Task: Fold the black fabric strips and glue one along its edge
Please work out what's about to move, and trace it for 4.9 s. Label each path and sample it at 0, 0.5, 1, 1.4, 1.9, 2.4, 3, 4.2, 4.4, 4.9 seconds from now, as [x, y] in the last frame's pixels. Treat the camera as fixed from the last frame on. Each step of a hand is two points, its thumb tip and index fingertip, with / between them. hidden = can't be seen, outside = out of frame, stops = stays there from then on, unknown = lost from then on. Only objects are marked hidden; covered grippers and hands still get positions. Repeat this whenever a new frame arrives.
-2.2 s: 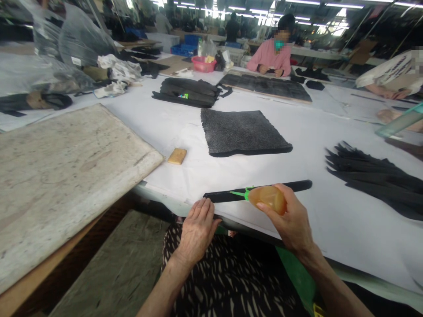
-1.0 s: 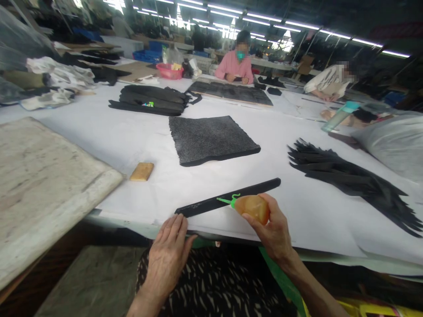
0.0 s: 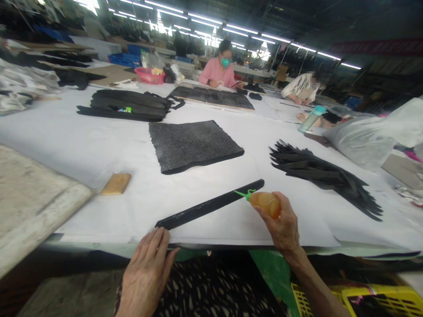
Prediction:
amber glue bottle with green nozzle: [264, 203] [274, 197] [244, 208] [256, 208] [248, 213] [208, 226] [250, 215] [202, 232] [218, 228] [206, 238]
right hand: [259, 206]/[272, 193] [267, 199]/[282, 188] [240, 213]/[253, 197] [250, 210]/[262, 196] [244, 217]/[257, 201] [204, 234]/[216, 210] [244, 222]/[257, 203] [196, 243]/[207, 218] [213, 237]/[223, 214] [202, 249]/[213, 221]

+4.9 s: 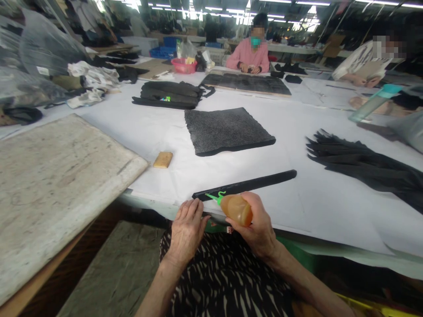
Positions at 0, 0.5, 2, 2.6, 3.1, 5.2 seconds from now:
amber glue bottle with green nozzle: [235, 209] [279, 198] [381, 171] [213, 206] [157, 151] outside
left hand: [207, 214]/[204, 203] [206, 213]/[204, 202] [201, 214]/[199, 204] [224, 224]/[217, 197] unknown
right hand: [231, 217]/[242, 196] [271, 204]/[285, 189] [374, 172]/[344, 167] [226, 188]/[209, 196] [163, 143]/[150, 162] [150, 125]/[147, 125]

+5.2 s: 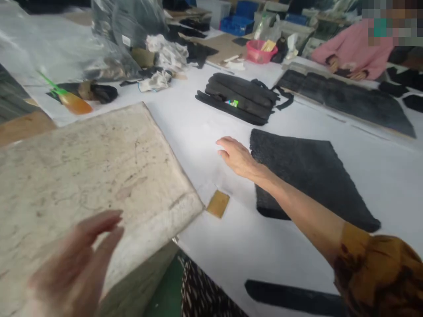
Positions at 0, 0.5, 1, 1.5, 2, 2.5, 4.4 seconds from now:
long black fabric strip: [311, 301] [311, 301] [311, 301] [311, 301] [339, 314] outside [360, 313]
right hand: [221, 151]/[216, 147] outside outside [280, 310]/[270, 302] [286, 310]/[278, 315] outside [417, 302]/[419, 303]

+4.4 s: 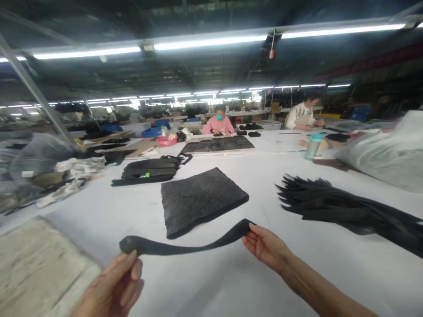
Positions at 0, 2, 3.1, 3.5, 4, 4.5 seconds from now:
long black fabric strip: [188, 249] [256, 171] stops
dark gray stack of fabric strips: [200, 199] [200, 199] [200, 199] [200, 199] [202, 201] [210, 204]
left hand: [138, 253]/[128, 274] [182, 272]/[171, 297] [173, 299]/[176, 297] stops
right hand: [247, 226]/[245, 225] [243, 188]/[241, 185] [228, 215]/[225, 218] [232, 205]/[228, 210] [222, 203]/[219, 202] [228, 213]/[228, 213]

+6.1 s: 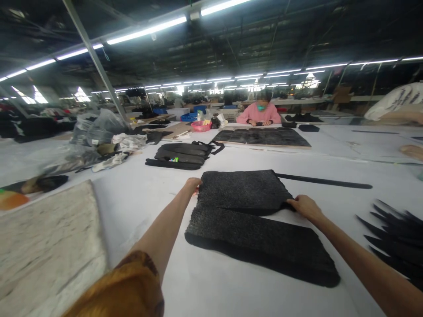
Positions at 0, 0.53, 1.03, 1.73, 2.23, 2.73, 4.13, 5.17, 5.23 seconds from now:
dark gray stack of fabric strips: [250, 216] [251, 215] [251, 219] [239, 236] [241, 236] [235, 243] [231, 243] [231, 250] [231, 250]
left hand: [202, 177]/[201, 181] [205, 180]/[204, 183] [208, 173]/[208, 176] [185, 213]/[181, 215] [178, 243]/[177, 237] [165, 290]/[168, 265] outside/[197, 309] outside/[197, 309] outside/[198, 311]
right hand: [289, 198]/[293, 206] [298, 197]/[296, 196] [278, 203]/[276, 203] [276, 215]/[269, 217] [291, 222]/[283, 220] [321, 306]/[308, 300] [318, 241]/[308, 235] [320, 231]/[318, 231] [325, 230]/[321, 231]

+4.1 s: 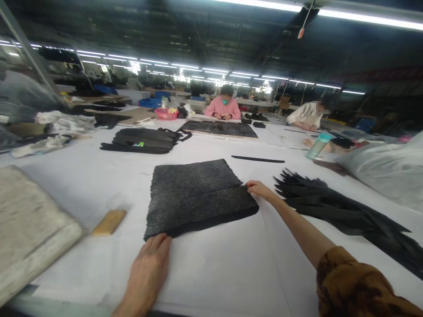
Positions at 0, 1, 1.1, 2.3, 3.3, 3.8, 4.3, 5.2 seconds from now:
long black fabric strip: hidden hidden hidden hidden [219, 213] [331, 166] [354, 157] [223, 248]
left hand: [166, 245]/[171, 241] [162, 250]/[172, 241] [162, 251]/[172, 242] [153, 272]/[164, 265] [157, 247]/[181, 226] [167, 249]/[189, 227] [157, 251]/[178, 225] [172, 295]/[180, 264]
right hand: [250, 191]/[245, 189] [253, 187]/[251, 187] [255, 186]/[253, 186] [171, 233]/[170, 238] [248, 183]/[247, 183] [382, 142]/[374, 152] [374, 146]/[372, 156] [208, 265]/[203, 264]

